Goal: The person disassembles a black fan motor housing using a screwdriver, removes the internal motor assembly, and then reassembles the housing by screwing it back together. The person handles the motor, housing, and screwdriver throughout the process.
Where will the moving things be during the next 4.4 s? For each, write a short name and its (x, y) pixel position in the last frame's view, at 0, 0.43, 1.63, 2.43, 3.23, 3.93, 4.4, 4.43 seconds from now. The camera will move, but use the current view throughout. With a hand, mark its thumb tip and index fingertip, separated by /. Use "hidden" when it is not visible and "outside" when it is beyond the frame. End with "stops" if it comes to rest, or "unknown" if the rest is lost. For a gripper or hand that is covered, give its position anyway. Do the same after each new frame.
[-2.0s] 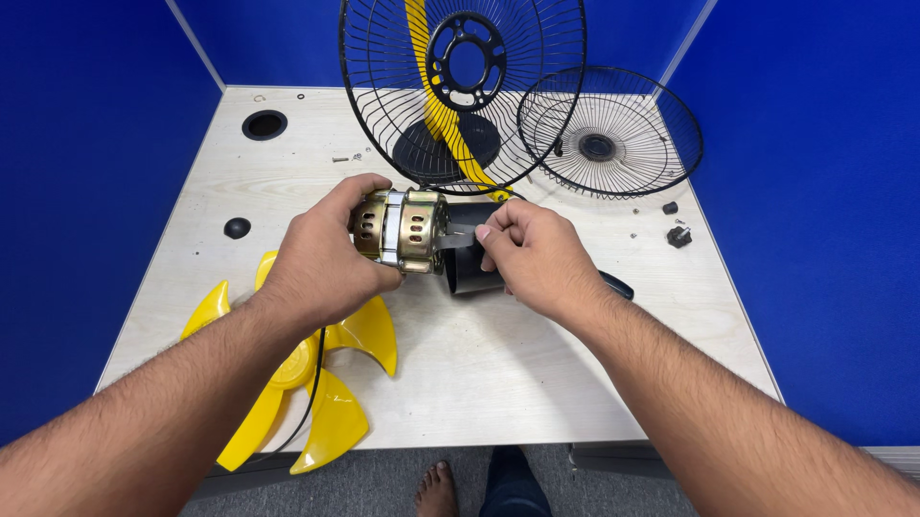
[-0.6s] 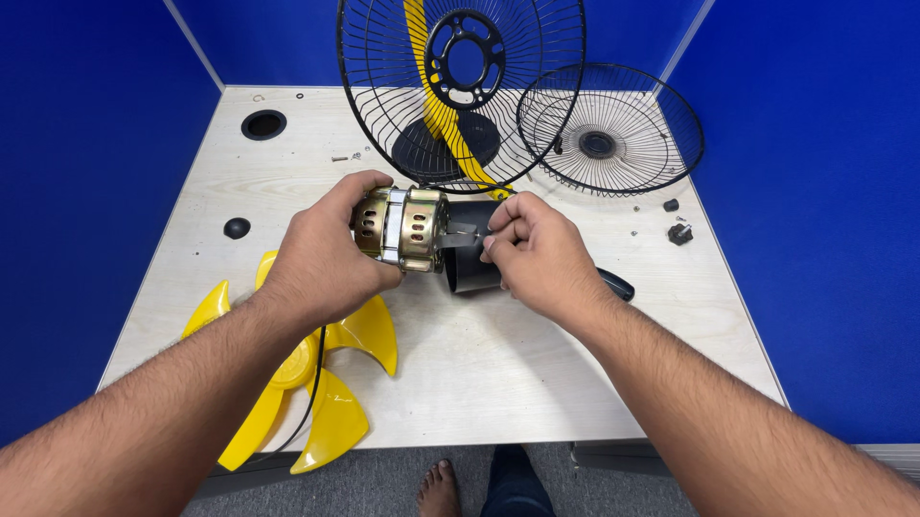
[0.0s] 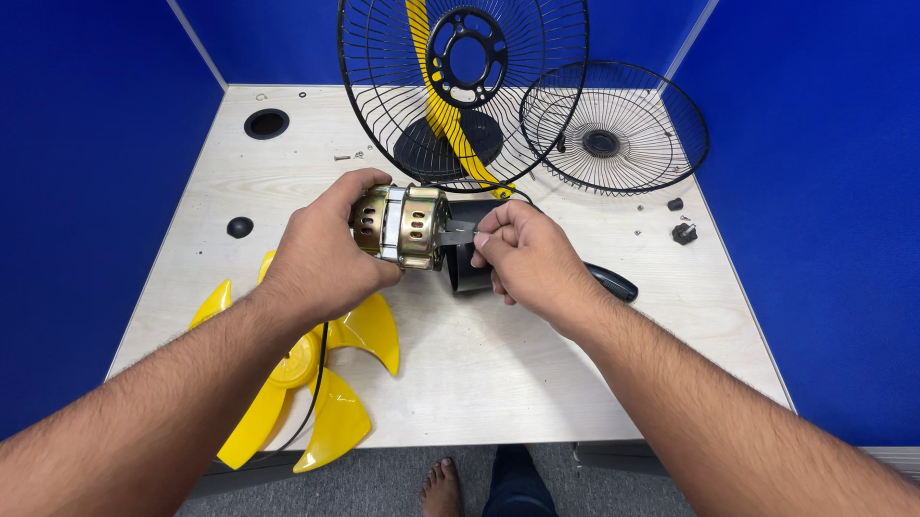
right hand: (482, 240)/(481, 238) (482, 229)/(480, 253) (493, 232)/(491, 251) (492, 234)/(490, 253) (492, 236)/(491, 238) (496, 223)/(493, 250) (489, 232)/(492, 235) (488, 230)/(493, 237)

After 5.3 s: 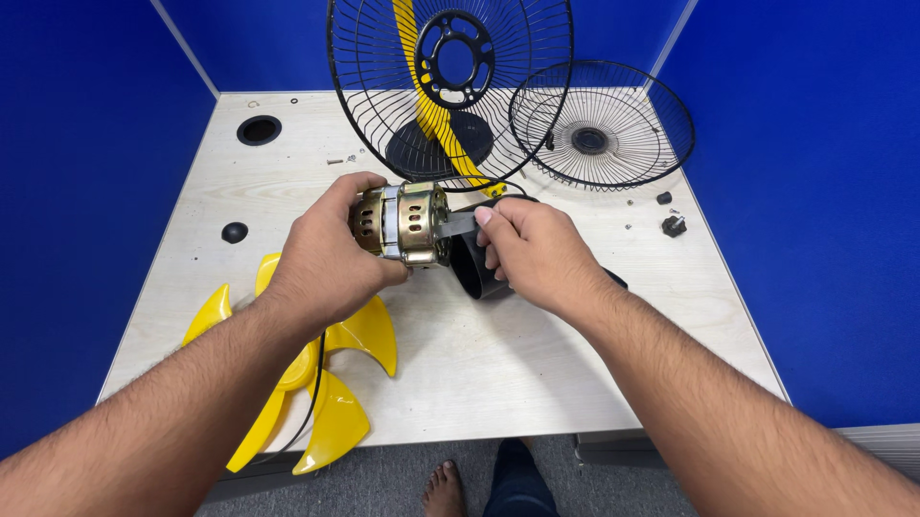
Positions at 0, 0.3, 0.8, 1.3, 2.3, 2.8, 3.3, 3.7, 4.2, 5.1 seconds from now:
brass-colored metal fan motor: (398, 224) (400, 224) (398, 225) (396, 226) (399, 227) (396, 226) (393, 226) (386, 238) (387, 261) (393, 243)
small silver screw: hidden hidden hidden hidden hidden hidden (475, 220) (481, 226) (507, 211) (553, 186)
left hand: (403, 278)/(379, 185) (402, 280)/(377, 186) (401, 279)/(378, 187) (402, 280)/(379, 189) (398, 282)/(379, 188) (398, 281)/(375, 190) (397, 281)/(373, 189) (387, 284)/(373, 206) (365, 296)/(374, 219) (343, 248)/(329, 213)
right hand: (479, 218)/(487, 250) (484, 226)/(488, 238) (481, 224)/(481, 220) (479, 218)/(482, 223) (482, 232)/(483, 247) (484, 214)/(484, 225) (488, 231)/(492, 229) (488, 234)/(490, 231) (490, 231)/(494, 230) (558, 195)/(558, 185)

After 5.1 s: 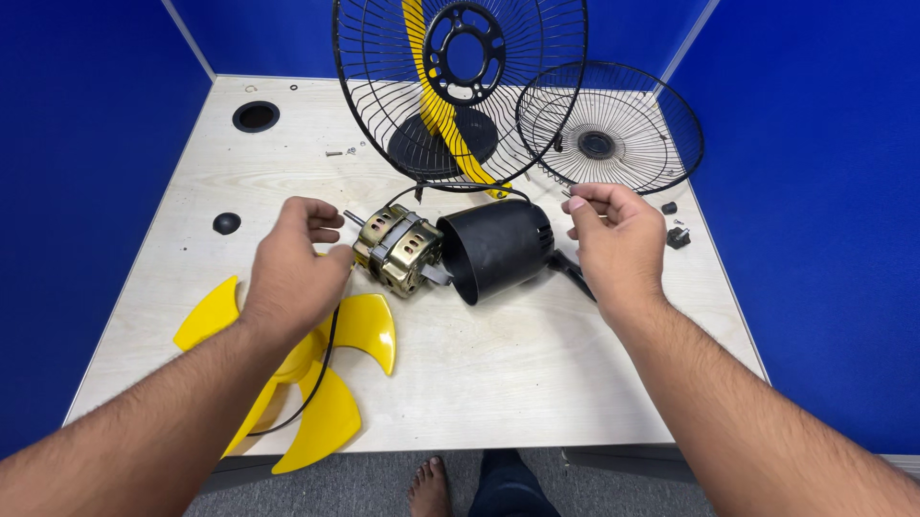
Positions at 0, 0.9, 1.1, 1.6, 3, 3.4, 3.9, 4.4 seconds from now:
small black washer ring: (293, 86) (293, 86) (293, 86) hidden (366, 217) (331, 219) (340, 216) hidden
left hand: (344, 251)/(329, 213) (305, 128)/(296, 103) (297, 128)/(290, 96) (308, 119)/(297, 95) (360, 217)/(347, 200) (314, 223)/(307, 209) (328, 216)/(323, 203) (334, 215)/(340, 200)
right hand: (572, 203)/(571, 193) (538, 202)/(538, 200) (529, 209)/(532, 207) (524, 211)/(536, 211) (492, 211)/(491, 202) (434, 263)/(434, 226) (405, 285)/(424, 220) (396, 283)/(421, 218)

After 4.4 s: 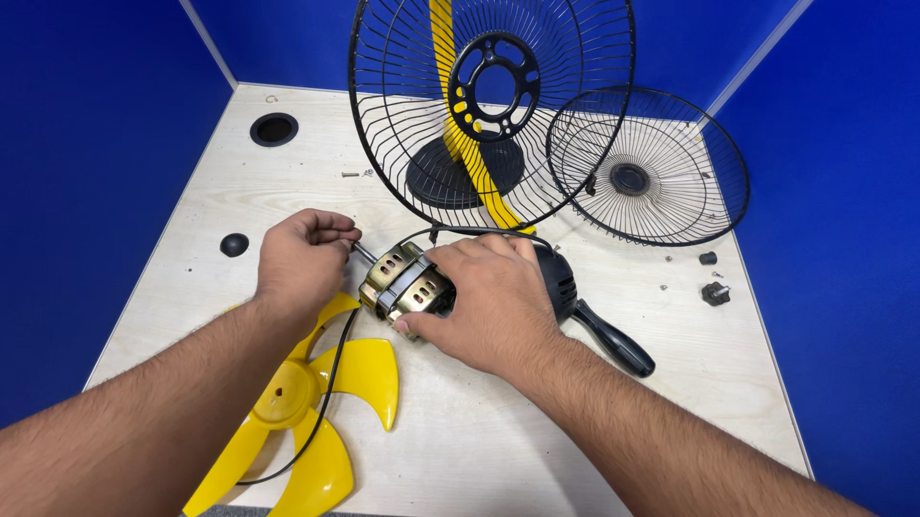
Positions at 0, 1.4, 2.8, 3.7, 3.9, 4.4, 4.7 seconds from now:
left hand: (343, 246)/(351, 229) (353, 247)/(359, 251) (352, 252)/(361, 255) (382, 257)/(376, 276) (370, 252)/(375, 266) stops

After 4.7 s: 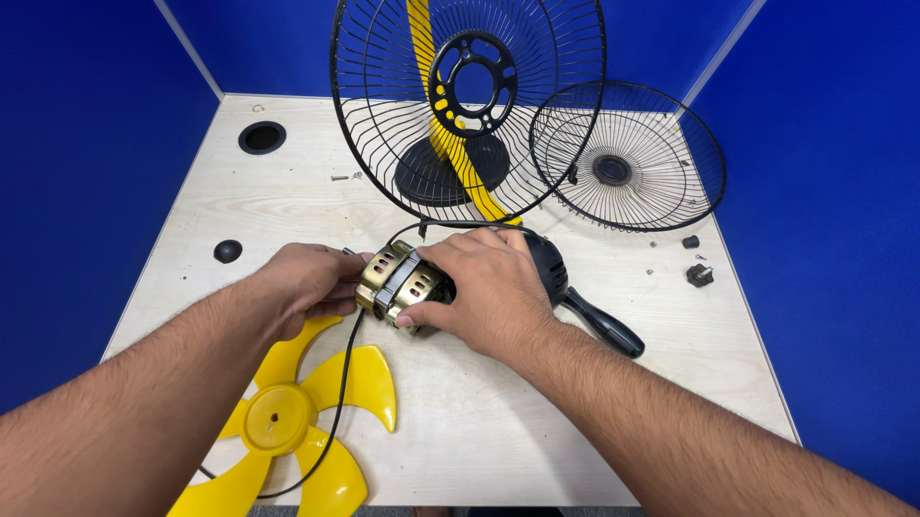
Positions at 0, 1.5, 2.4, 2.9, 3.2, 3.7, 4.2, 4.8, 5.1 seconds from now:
brass-colored metal fan motor: (398, 286) (401, 286) (404, 288) (388, 269) (390, 266) (397, 268) (395, 265) (393, 263) (393, 275)
black plastic motor housing: (528, 273) (528, 273) (528, 273) (528, 273) (528, 273) (528, 273) (522, 276) (515, 303) (513, 300)
left hand: (360, 255)/(369, 272) (366, 269)/(376, 280) (370, 264)/(369, 280) (340, 227)/(344, 237) (354, 235)/(350, 237) (367, 234)/(344, 231) (397, 259)/(326, 236) (402, 315)/(351, 222) (408, 297)/(350, 233)
right hand: (398, 330)/(424, 260) (403, 330)/(428, 259) (408, 329)/(427, 257) (412, 327)/(430, 252) (416, 320)/(433, 255) (422, 312)/(436, 248) (440, 311)/(442, 257) (509, 357)/(465, 264) (534, 322)/(488, 246)

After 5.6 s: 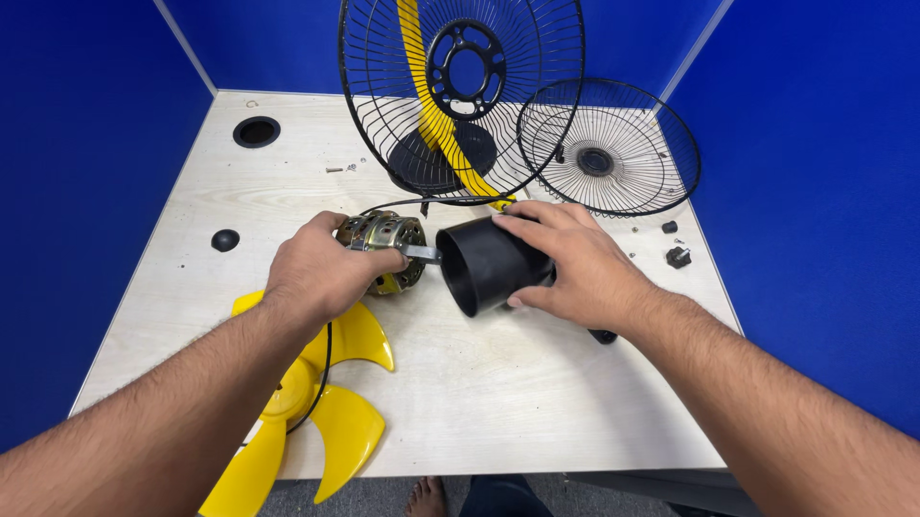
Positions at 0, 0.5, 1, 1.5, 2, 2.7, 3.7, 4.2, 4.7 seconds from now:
brass-colored metal fan motor: (385, 251) (403, 256) (406, 261) (404, 263) hidden hidden hidden hidden hidden
black plastic motor housing: (494, 263) (480, 264) (479, 264) (472, 266) (463, 266) (466, 263) (475, 264) (461, 252) (441, 250)
left hand: (400, 269)/(339, 228) (424, 283)/(367, 240) (421, 273)/(405, 248) (409, 245)/(400, 254) (408, 243)/(414, 254) (454, 260)/(430, 261) (429, 219)/(438, 250) (421, 214)/(445, 242) (383, 214)/(422, 240)
right hand: (513, 307)/(491, 215) (489, 302)/(532, 217) (481, 302)/(532, 228) (478, 307)/(532, 236) (467, 319)/(507, 223) (472, 313)/(521, 228) (499, 275)/(522, 229) (441, 280)/(501, 204) (415, 289)/(482, 203)

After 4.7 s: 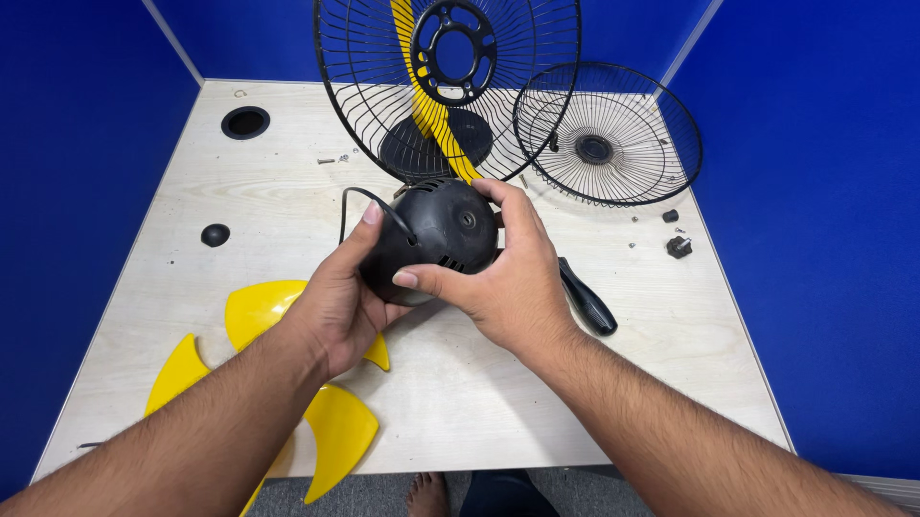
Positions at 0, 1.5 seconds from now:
black plastic motor housing: (431, 240) (233, 207)
left hand: (370, 203)/(413, 230) (155, 194)/(218, 196)
right hand: (403, 281)/(473, 190) (338, 261)/(327, 230)

